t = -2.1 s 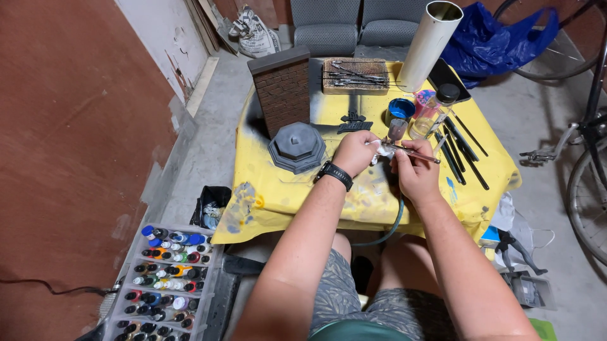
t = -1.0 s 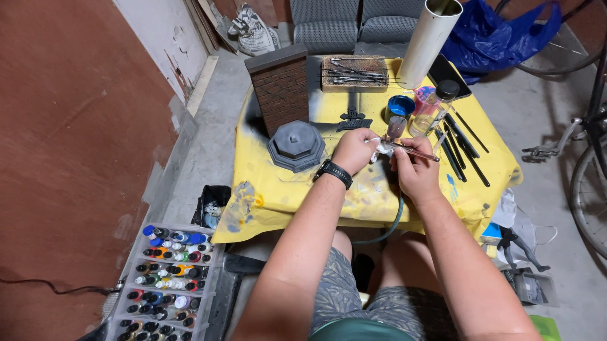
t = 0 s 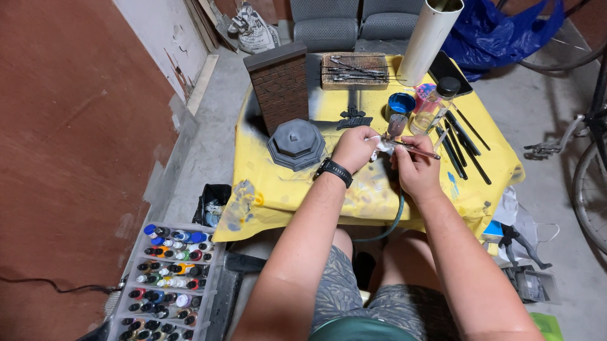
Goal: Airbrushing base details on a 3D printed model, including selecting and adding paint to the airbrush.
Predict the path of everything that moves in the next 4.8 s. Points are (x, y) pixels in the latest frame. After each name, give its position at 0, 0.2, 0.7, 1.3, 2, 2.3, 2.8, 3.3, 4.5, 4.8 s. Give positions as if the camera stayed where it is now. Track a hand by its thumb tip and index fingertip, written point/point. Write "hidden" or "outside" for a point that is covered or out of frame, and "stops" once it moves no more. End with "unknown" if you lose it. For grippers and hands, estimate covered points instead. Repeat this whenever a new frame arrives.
airbrush with paint cup: (406, 145) (406, 145) (405, 145) (405, 146) (411, 150) (414, 162) (399, 169) (402, 174) stops
crumpled white tissue: (382, 147) (382, 147) (382, 147) (382, 147) (373, 125) (372, 129) stops
left hand: (375, 140)/(379, 140) (375, 140)/(379, 141) (374, 139)/(379, 140) (374, 139)/(379, 140) (376, 136)/(379, 132) (398, 176)/(399, 170) (396, 180)/(403, 177) (397, 180)/(399, 180) (404, 180)/(405, 183) (402, 181)/(404, 183)
right hand: (400, 146)/(402, 139) (399, 146)/(403, 139) (399, 146)/(403, 140) (400, 146)/(402, 139) (398, 150)/(397, 142) (406, 162)/(401, 148) (469, 165)/(466, 146) (442, 79)/(467, 68) (485, 74)/(492, 80) (489, 77)/(494, 84)

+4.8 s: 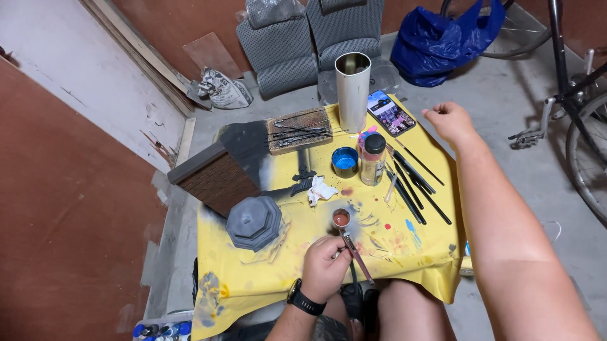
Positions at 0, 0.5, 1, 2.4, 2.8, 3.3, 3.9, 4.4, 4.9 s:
airbrush with paint cup: (350, 246) (353, 249) (353, 246) (345, 237) (342, 239) (343, 241) (342, 242) (338, 247) (336, 265)
left hand: (350, 250)/(353, 252) (348, 253)/(351, 251) (344, 254)/(344, 256) (220, 214)/(197, 200) (223, 208)/(220, 207) (226, 211)/(223, 202) stops
right hand: (423, 110)/(433, 112) (438, 102)/(440, 99) (354, 268)/(355, 232) (336, 236)/(331, 235) (333, 242)/(328, 239) (334, 243)/(328, 239) (334, 245)/(328, 242) (326, 246)/(321, 247) (327, 260)/(319, 261)

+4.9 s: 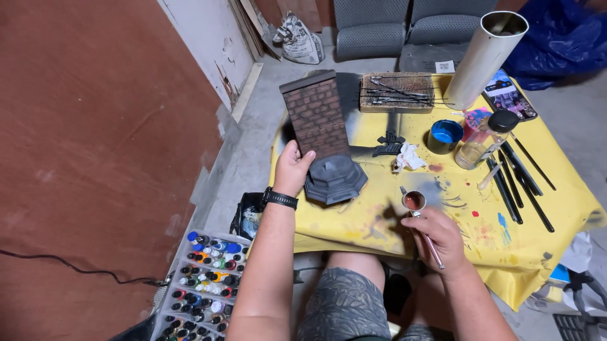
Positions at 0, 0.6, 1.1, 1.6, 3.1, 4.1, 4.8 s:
airbrush with paint cup: (421, 229) (429, 221) (468, 206) (430, 155) (408, 145) (409, 146) (392, 150)
brick wall model with octagonal base: (322, 137) (322, 137) (326, 142) (339, 173) stops
left hand: (311, 151)/(309, 140) (312, 151)/(309, 142) (317, 156)/(316, 143) (328, 186)/(326, 174) (329, 188)/(327, 181) stops
right hand: (411, 222)/(403, 221) (411, 219)/(408, 215) (455, 202)/(463, 191) (416, 151)/(426, 134) (396, 141)/(406, 132) (396, 141)/(407, 133) (385, 145)/(392, 135)

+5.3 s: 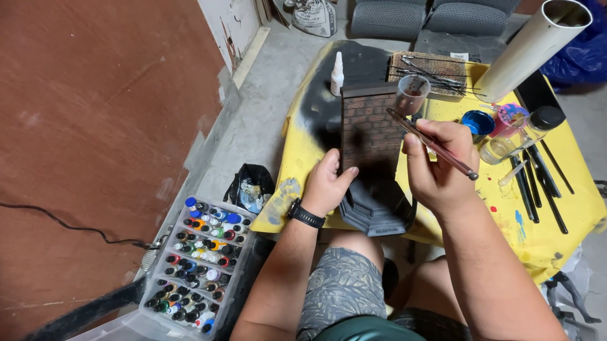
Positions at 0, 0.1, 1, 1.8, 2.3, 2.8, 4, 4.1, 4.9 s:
airbrush with paint cup: (427, 140) (423, 141) (417, 140) (469, 133) (443, 138) (415, 144) (464, 136) (451, 138) (498, 167)
left hand: (343, 171)/(342, 162) (344, 170)/(342, 161) (348, 171)/(347, 160) (355, 169)/(352, 163) (351, 170)/(348, 160) (352, 168)/(350, 157) (354, 169)/(352, 161) (354, 169)/(351, 162) (354, 168)/(353, 150)
right hand: (417, 133)/(428, 123) (411, 134)/(422, 126) (408, 131)/(418, 125) (456, 129)/(471, 123) (428, 132)/(443, 124) (404, 134)/(415, 127) (450, 132)/(464, 127) (438, 134)/(454, 126) (484, 162)/(499, 144)

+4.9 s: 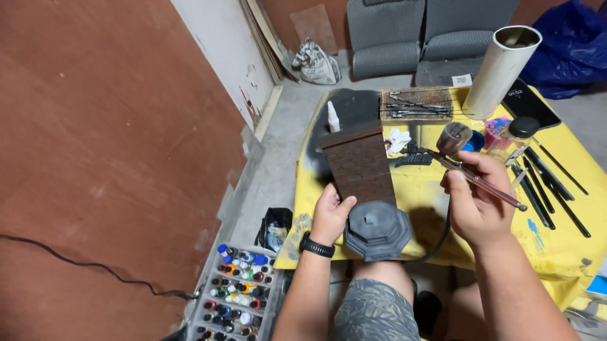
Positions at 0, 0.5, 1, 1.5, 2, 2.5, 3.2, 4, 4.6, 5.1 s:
airbrush with paint cup: (469, 176) (474, 181) (456, 168) (441, 160) (439, 164) (426, 175) (401, 198) (443, 164) (406, 191) (483, 186)
brick wall model with octagonal base: (366, 188) (368, 185) (365, 177) (366, 176) (366, 176) (365, 175) (359, 173) (363, 174) (359, 172) (359, 180)
left hand: (354, 196)/(351, 180) (356, 196)/(352, 182) (354, 196)/(346, 197) (358, 193)/(348, 189) (357, 194)/(348, 188) (356, 194)/(347, 186) (357, 193)/(347, 187) (356, 194)/(347, 184) (357, 193)/(347, 184) (352, 186)/(345, 177)
right hand: (455, 174)/(464, 156) (459, 180)/(468, 162) (444, 160)/(449, 145) (431, 154)/(436, 141) (426, 159)/(435, 151) (414, 168)/(423, 161) (389, 192)/(397, 184) (428, 158)/(438, 151) (398, 188)/(406, 177) (466, 179)/(473, 164)

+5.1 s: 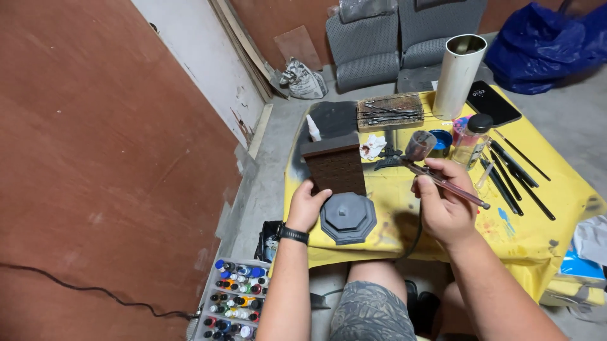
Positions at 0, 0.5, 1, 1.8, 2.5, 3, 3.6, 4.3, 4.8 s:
airbrush with paint cup: (439, 180) (420, 181) (424, 182) (417, 189) (434, 183) (434, 171) (403, 186) stops
brick wall model with octagonal base: (340, 186) (339, 186) (339, 186) (339, 185) (340, 187) (339, 179) (329, 176) stops
left hand: (333, 192)/(326, 185) (333, 187)/(335, 177) (332, 189)/(334, 177) (332, 188)/(334, 176) (333, 187)/(332, 177) (332, 197)/(324, 189) (321, 202)/(316, 193) stops
right hand: (424, 175)/(428, 161) (407, 176)/(410, 165) (411, 178)/(418, 171) (407, 185)/(414, 178) (420, 179)/(425, 169) (423, 164)/(426, 151) (391, 178)/(393, 166) (393, 176)/(401, 167) (396, 172)/(404, 166)

